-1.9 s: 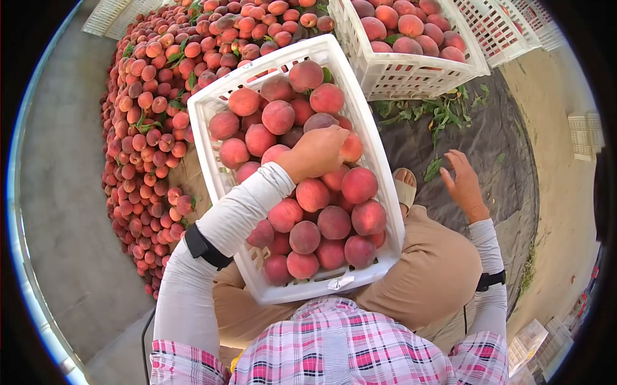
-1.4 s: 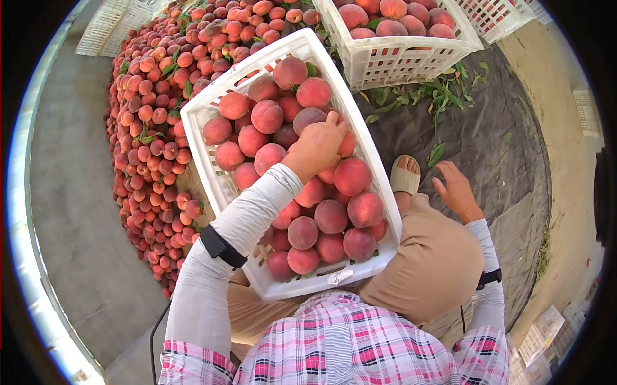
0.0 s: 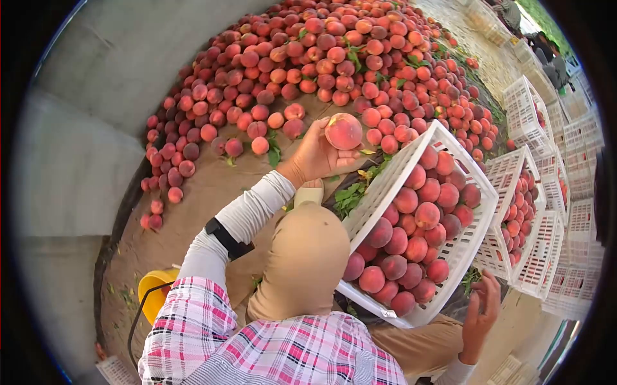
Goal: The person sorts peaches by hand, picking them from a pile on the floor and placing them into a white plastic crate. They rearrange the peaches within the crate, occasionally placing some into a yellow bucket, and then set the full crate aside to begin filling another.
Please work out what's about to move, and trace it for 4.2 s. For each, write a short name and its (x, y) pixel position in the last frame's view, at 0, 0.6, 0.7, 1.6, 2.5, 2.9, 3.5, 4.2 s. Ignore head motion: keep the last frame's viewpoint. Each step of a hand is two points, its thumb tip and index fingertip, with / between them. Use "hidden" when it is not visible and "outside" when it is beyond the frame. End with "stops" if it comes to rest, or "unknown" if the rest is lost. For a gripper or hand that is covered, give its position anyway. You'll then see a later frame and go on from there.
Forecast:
orange-red peach: (344, 132) (303, 175) (300, 173) (334, 158) stops
dark purplish peach: (220, 145) (220, 145) (220, 145) (220, 144) (247, 146) (325, 172) (339, 182) (344, 190)
left hand: (323, 115)/(355, 128) (284, 164)/(298, 166) (282, 167)/(294, 170) (225, 139)/(217, 143) (228, 137)/(252, 132) (319, 164)/(327, 157) (326, 172)/(334, 170) (205, 168)/(193, 162)
right hand: (475, 295)/(483, 276) (358, 203)/(358, 189) (357, 204)/(356, 193) (358, 204)/(356, 198) (357, 200)/(355, 194) (330, 194)/(348, 166) (325, 188)/(340, 164) (324, 181)/(336, 178)

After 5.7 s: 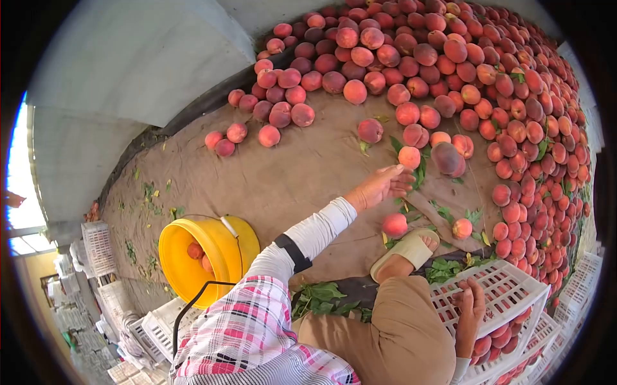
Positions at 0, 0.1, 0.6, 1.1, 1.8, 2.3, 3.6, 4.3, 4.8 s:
dark purplish peach: (448, 160) (446, 194) stops
pinkish-red peach: (281, 115) (281, 115) (284, 111) (316, 110) (387, 136) (498, 303) (466, 370) (467, 373) (465, 369)
left hand: (398, 167)/(407, 169) (366, 154)/(359, 143) (291, 120)/(272, 107) (325, 113)/(304, 98) (371, 121)/(394, 125) (494, 306)/(503, 276) (449, 259)/(446, 249) (440, 253)/(437, 243) (432, 246)/(429, 239)
right hand: (469, 290)/(468, 280) (466, 289)/(466, 279) (451, 288)/(452, 279) (445, 293)/(449, 284) (442, 291)/(447, 279) (490, 307)/(511, 295) (457, 373)/(475, 368) (460, 377)/(474, 375) (457, 375)/(470, 371)

